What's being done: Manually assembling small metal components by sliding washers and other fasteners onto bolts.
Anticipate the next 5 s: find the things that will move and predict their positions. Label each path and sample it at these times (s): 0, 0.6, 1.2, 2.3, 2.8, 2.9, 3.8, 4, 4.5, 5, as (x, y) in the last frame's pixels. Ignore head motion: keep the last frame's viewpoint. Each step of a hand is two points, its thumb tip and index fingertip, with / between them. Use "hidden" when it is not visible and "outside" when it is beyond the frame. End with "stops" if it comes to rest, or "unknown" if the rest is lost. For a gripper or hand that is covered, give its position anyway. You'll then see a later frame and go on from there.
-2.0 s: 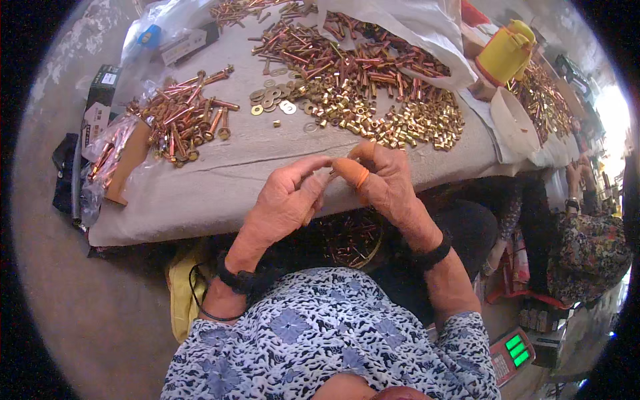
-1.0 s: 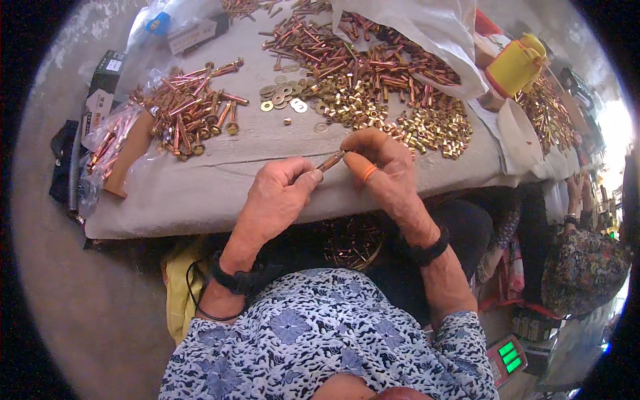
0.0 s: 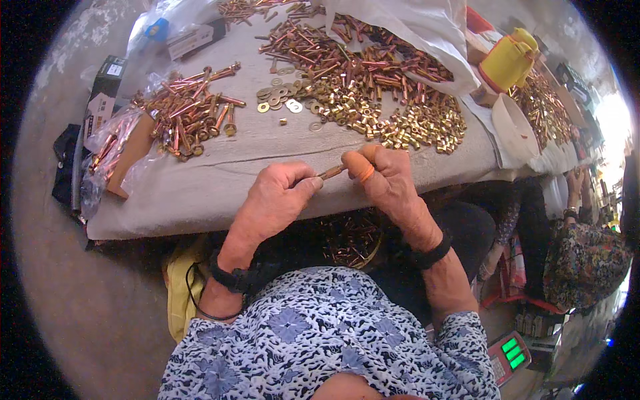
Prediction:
bolt with copper sleeve: (331, 173) (332, 170) (337, 169) (342, 181) (330, 188) (327, 190) hidden hidden hidden hidden
small brass cone nut: (344, 166) (346, 163) (353, 160) (355, 175) hidden hidden hidden hidden hidden hidden
left hand: (318, 181)/(313, 190) (319, 181)/(314, 187) (325, 179)/(322, 187) (326, 189)/(322, 199) (318, 197)/(315, 207) (317, 199)/(314, 209) (247, 25)/(247, 16) (272, 44)/(274, 33) (278, 54)/(277, 47) (273, 56)/(272, 55)
right hand: (346, 165)/(348, 161) (352, 159)/(357, 156) (356, 162)/(359, 157) (354, 175)/(357, 169) (342, 179)/(346, 175) (341, 180)/(347, 182) (335, 195)/(355, 196) (336, 200)/(354, 199) (337, 210)/(347, 201) (338, 214)/(348, 205)

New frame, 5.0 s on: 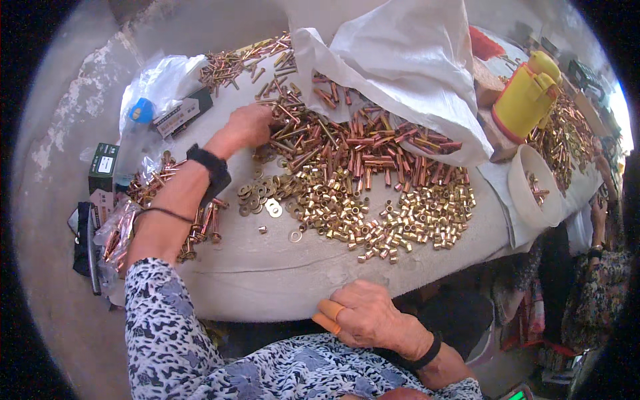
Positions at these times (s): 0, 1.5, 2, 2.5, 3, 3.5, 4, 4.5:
bunch of bolts: (272, 126) (314, 201) (332, 236) (337, 237) (299, 238) (286, 247) (286, 260) (287, 265)
left hand: (260, 129)/(260, 126) (321, 209)/(323, 208) (343, 242)/(343, 241) (337, 250)/(339, 242) (301, 251)/(302, 244) (296, 261)/(286, 263) (280, 236)/(297, 238) (279, 238)/(296, 240)
right hand: (319, 321)/(328, 315) (364, 232)/(373, 200) (340, 230)/(346, 206) (346, 226)/(350, 218) (356, 218)/(362, 210) (356, 220)/(362, 209) (290, 277)/(285, 264) (298, 293)/(296, 281)

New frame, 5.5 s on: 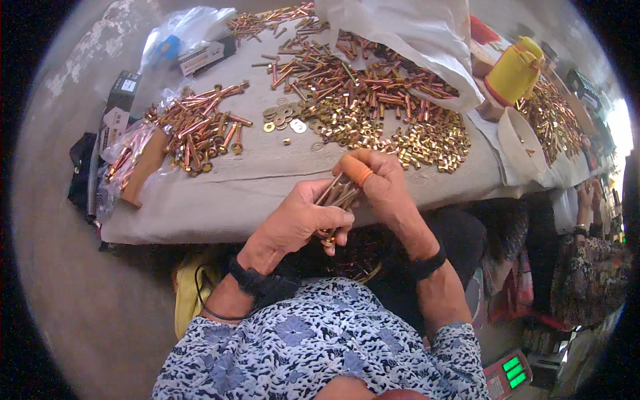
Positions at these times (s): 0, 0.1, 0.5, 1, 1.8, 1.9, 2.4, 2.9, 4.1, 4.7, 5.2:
bunch of bolts: (335, 203) (335, 203) (306, 186) (295, 189) (261, 169) (266, 170) (289, 170) (282, 163) (260, 162) (268, 163) (280, 171)
thin ring washer: (317, 147) (317, 147) (317, 147) (317, 147) (318, 143) (318, 145) (311, 155) (299, 157) (304, 147) (309, 154) (323, 160)
brass hex bolt: hidden hidden hidden hidden hidden hidden (307, 164) (294, 160) (303, 148) (307, 155) (319, 162)
left hand: (353, 214)/(353, 206) (353, 215)/(353, 209) (316, 174)/(324, 176) (309, 175)/(316, 168) (275, 162)/(274, 160) (281, 164)/(277, 163) (304, 178)/(300, 165) (304, 174)/(300, 164) (284, 157)/(283, 159) (285, 160)/(285, 163) (298, 169)/(297, 171)
right hand: (344, 161)/(340, 166) (345, 157)/(345, 168) (347, 169)/(352, 153) (308, 221)/(303, 174) (322, 153)/(326, 150) (323, 153)/(327, 152) (317, 162)/(317, 152) (310, 177)/(307, 158) (373, 130)/(369, 119) (396, 117)/(395, 108) (361, 133)/(359, 117)

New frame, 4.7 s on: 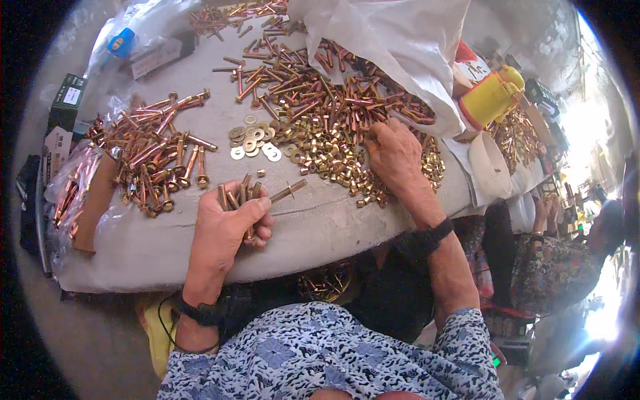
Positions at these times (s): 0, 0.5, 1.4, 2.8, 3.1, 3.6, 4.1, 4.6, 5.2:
bunch of bolts: (243, 202) (257, 211) (257, 211) (260, 212) (262, 214) (269, 225) (237, 213) (241, 212) (243, 212)
thin ring washer: (290, 190) (305, 196) (303, 195) (304, 202) (306, 204) hidden hidden hidden hidden
brass hex bolt: (287, 191) (301, 199) (300, 197) (302, 204) (303, 207) (301, 222) (280, 196) stops
copper sleeve tube: hidden (340, 172) (333, 181) (336, 196) (324, 203) (305, 222) (281, 195) stops
left hand: (264, 199)/(261, 200) (279, 208)/(275, 208) (280, 209)/(277, 212) (282, 214)/(276, 216) (282, 215)/(277, 217) (296, 226)/(290, 224) (261, 207)/(257, 213) (265, 207)/(260, 211) (267, 209)/(262, 214)
right hand: (373, 140)/(373, 130) (351, 169)/(344, 147) (350, 175)/(341, 167) (339, 198)/(339, 188) (338, 203)/(333, 193) (318, 211)/(310, 211) (304, 179)/(305, 170) (308, 180)/(320, 180) (323, 191)/(314, 176)

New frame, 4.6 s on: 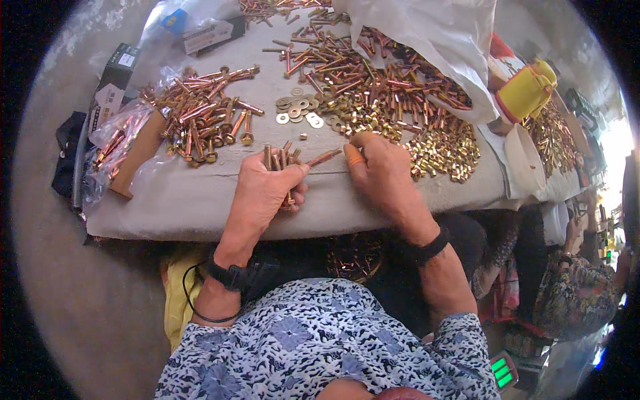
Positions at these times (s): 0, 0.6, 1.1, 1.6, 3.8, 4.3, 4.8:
brass hex bolt: (322, 158) (323, 160) (329, 165) (328, 168) stops
copper sleeve tube: (323, 158) (323, 160) (329, 165) (329, 168) stops
small brass cone nut: hidden (351, 149) (352, 150) (346, 163) stops
right hand: (349, 148)/(360, 150) (361, 157)/(354, 142) (362, 155)/(352, 142) (351, 165)/(347, 159) (345, 163)/(355, 164) (347, 169)/(357, 167) (352, 164)/(352, 159)

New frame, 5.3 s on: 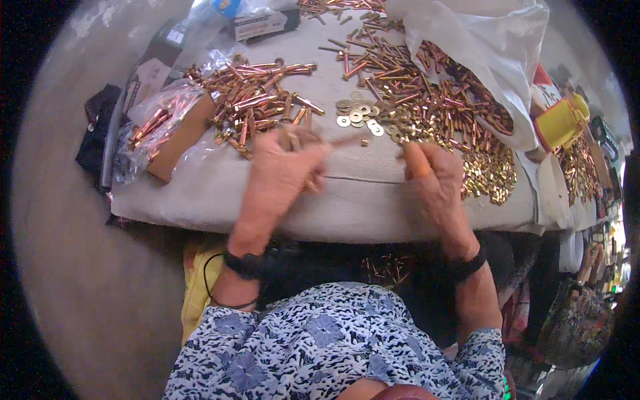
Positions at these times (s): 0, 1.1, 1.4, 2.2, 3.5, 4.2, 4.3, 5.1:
bunch of bolts: (298, 145) (337, 173) (337, 170) (343, 165) (350, 162) (354, 175) (353, 175) (347, 178)
brass hex bolt: hidden (362, 173) (361, 171) (374, 159) hidden (389, 178) (389, 179) (380, 183)
flat brass washer: hidden (365, 164) (367, 162) (370, 163) hidden (381, 180) (381, 180) (368, 182)
copper sleeve tube: hidden hidden hidden hidden (423, 149) (412, 167) (411, 168) (390, 182)
left hand: (326, 146)/(321, 147) (359, 168)/(352, 172) (356, 161)/(355, 166) (362, 161)/(359, 158) (375, 173)/(370, 168) (376, 176)/(370, 172) (375, 177)/(370, 173) (361, 159)/(371, 167)
right hand: (404, 152)/(402, 158) (373, 171)/(374, 158) (377, 178)/(374, 155) (458, 143)/(458, 130) (419, 160)/(427, 125) (423, 166)/(414, 155) (421, 168)/(413, 157) (401, 186)/(401, 182)

